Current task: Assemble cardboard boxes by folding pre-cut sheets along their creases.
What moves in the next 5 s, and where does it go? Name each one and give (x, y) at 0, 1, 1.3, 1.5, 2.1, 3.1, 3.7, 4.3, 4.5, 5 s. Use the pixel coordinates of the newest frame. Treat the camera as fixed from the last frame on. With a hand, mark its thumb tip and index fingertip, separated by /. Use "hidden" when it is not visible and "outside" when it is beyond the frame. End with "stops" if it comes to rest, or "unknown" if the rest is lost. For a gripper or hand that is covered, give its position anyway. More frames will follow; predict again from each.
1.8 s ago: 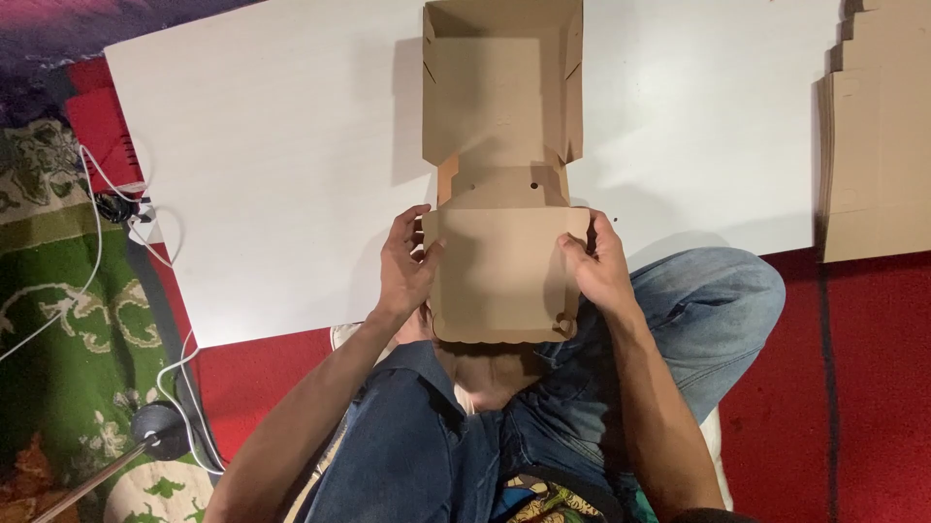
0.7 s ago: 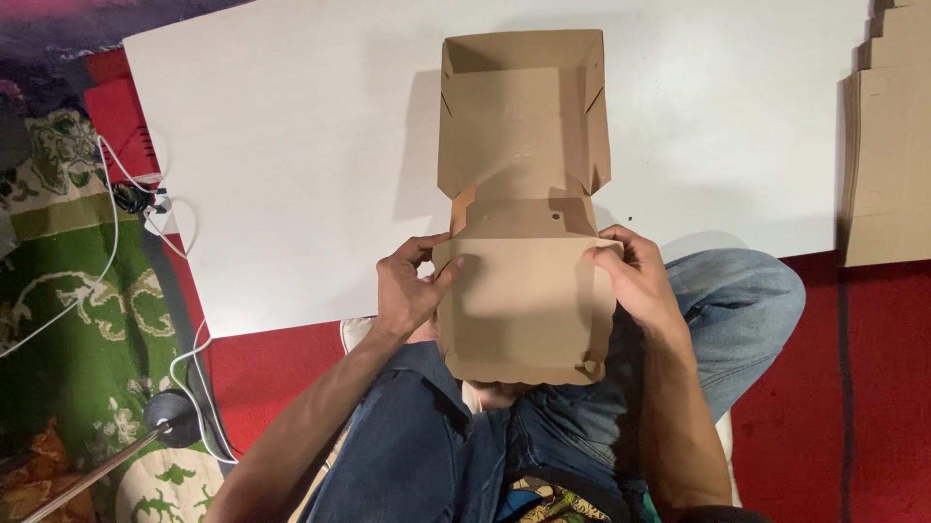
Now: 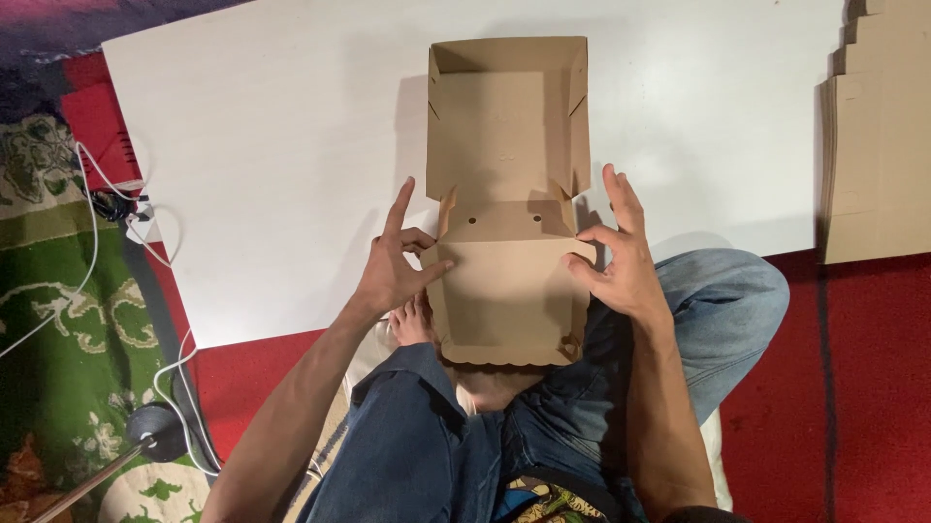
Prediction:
brown cardboard box with scalloped lid: (508, 209) (498, 209) (498, 206) (498, 203) (497, 195) (501, 190) (499, 180) (491, 161) stops
left hand: (443, 265)/(409, 185) (439, 265)/(422, 178) (443, 252)/(436, 206) (443, 241)/(418, 172) (440, 222)/(418, 160) (441, 205)/(430, 164) (443, 161)/(434, 132) (483, 189)/(476, 172) (503, 248)/(500, 215) (489, 242)/(501, 235)
right hand: (562, 254)/(579, 243) (558, 259)/(572, 236) (560, 246)/(571, 226) (560, 238)/(572, 220) (557, 223)/(574, 196) (556, 230)/(562, 194) (527, 252)/(541, 239) (497, 250)/(499, 237) (494, 256)/(496, 243) (489, 268)/(500, 246)

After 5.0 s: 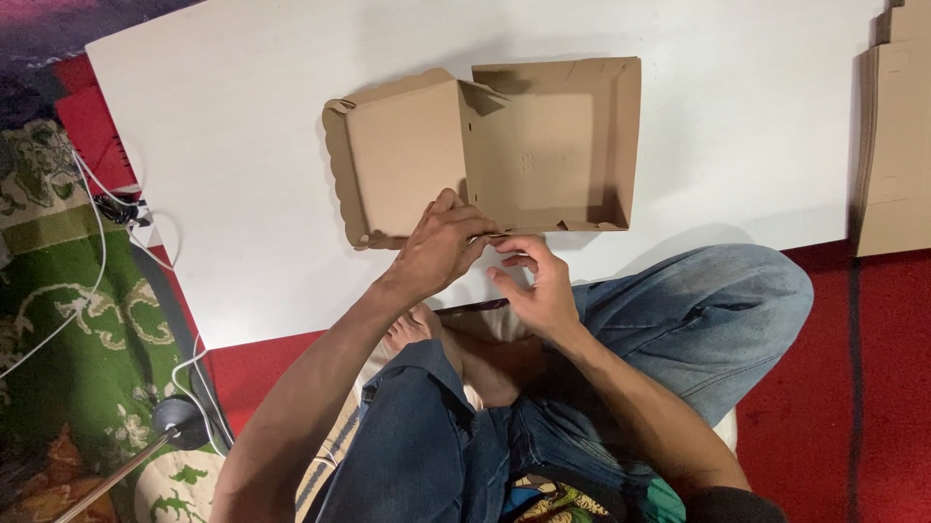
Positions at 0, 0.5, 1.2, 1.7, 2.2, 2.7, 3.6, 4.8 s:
right hand: (487, 269)/(498, 246) (511, 229)/(496, 242) (513, 244)/(503, 249) (516, 244)/(513, 254) (505, 233)/(511, 248) (497, 240)/(512, 259) (497, 235)/(500, 240) (498, 246)/(501, 244)

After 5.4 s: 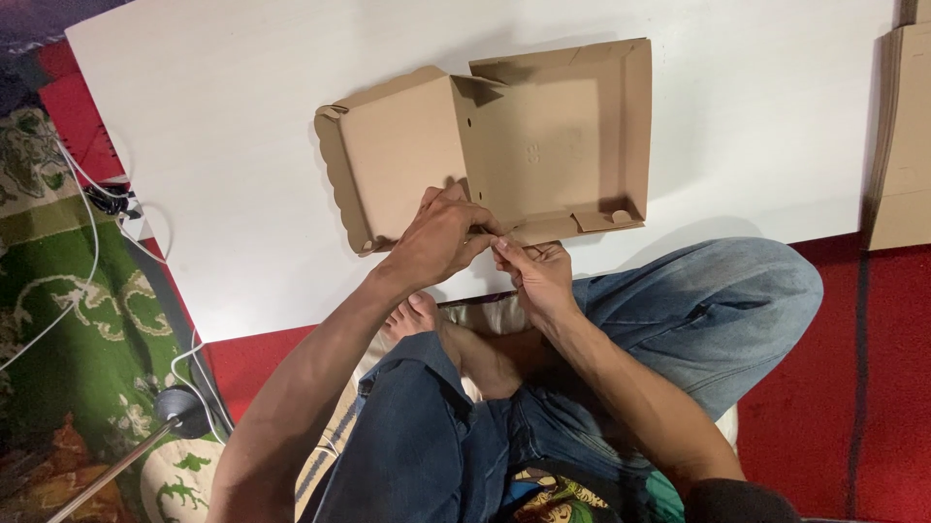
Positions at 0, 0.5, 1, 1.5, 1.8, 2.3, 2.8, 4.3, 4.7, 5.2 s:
brown cardboard box with scalloped lid: (480, 148) (483, 149) (484, 147) (486, 149) (487, 149) (490, 149) (489, 153) (491, 172) stops
left hand: (496, 242)/(498, 241) (496, 231)/(506, 225) (499, 231)/(507, 235) (500, 234)/(506, 242) (499, 231)/(500, 242) (493, 232)/(496, 239) (497, 226)/(500, 222) (495, 249)/(490, 255) (495, 247)/(510, 251) (558, 268)/(596, 249)
right hand: (496, 244)/(500, 240) (500, 247)/(506, 246) (499, 243)/(500, 247) (499, 241)/(501, 237) (494, 242)/(498, 233) (493, 261)/(508, 264) (517, 222)/(521, 215) (505, 249)/(499, 235) (564, 156)/(577, 148) (627, 128)/(646, 91)

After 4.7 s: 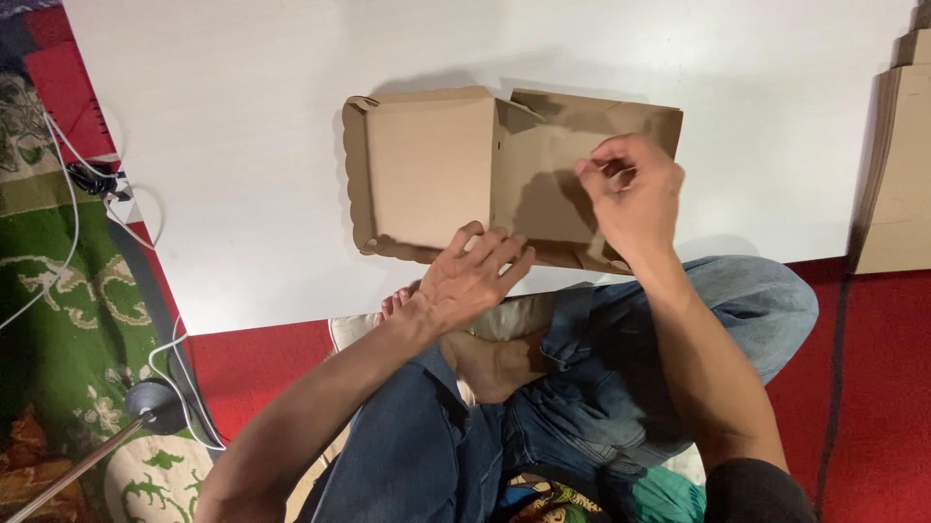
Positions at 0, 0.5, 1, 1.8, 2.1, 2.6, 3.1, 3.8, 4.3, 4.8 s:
brown cardboard box with scalloped lid: (506, 177) (504, 181) (500, 190) (497, 107) (502, 91) (528, 103) (530, 115) (531, 110) (523, 114) (514, 117)
left hand: (511, 252)/(524, 257) (569, 277)/(609, 260) (602, 294)/(625, 283) (547, 275)/(534, 280) (507, 251)/(494, 256) (436, 232)/(425, 226) (412, 203)/(398, 216) (576, 189)/(566, 175) (555, 183)/(557, 179) (535, 190)/(539, 184)
right hand: (581, 166)/(595, 159) (644, 142)/(667, 108) (654, 139)/(658, 124) (647, 188)/(651, 180) (606, 210)/(622, 215) (505, 260)/(536, 286) (465, 270)/(499, 291) (566, 188)/(570, 198) (564, 201)/(562, 198) (548, 202)/(545, 203)

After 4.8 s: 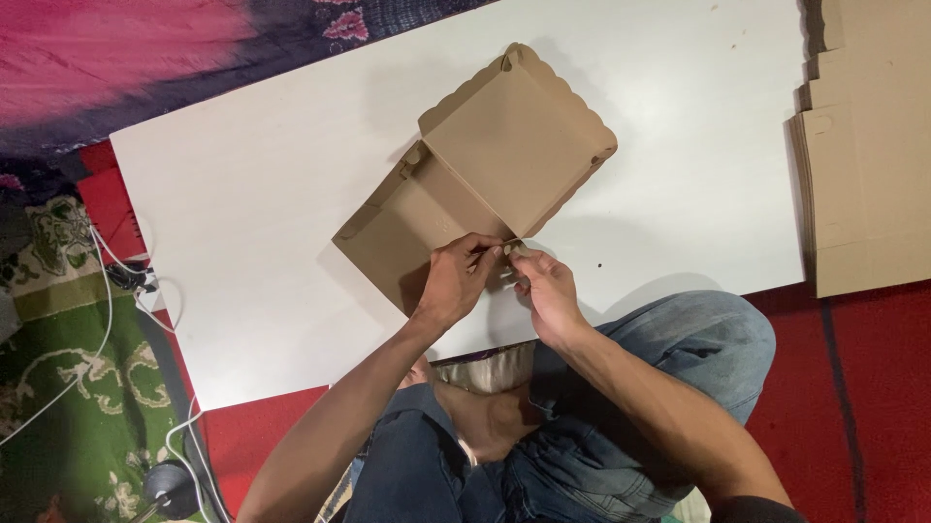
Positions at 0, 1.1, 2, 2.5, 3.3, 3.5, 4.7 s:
left hand: (496, 247)/(501, 242) (494, 250)/(494, 248) (490, 251)/(493, 250) (484, 249)/(490, 256) (497, 261)/(496, 262) (494, 259)/(494, 259) (502, 257)/(501, 256)
right hand: (511, 257)/(510, 258) (499, 262)/(501, 264) (500, 265)/(499, 265) (499, 267)/(498, 266) (498, 272)/(502, 274) (498, 276)/(512, 270) (499, 275)/(510, 263)

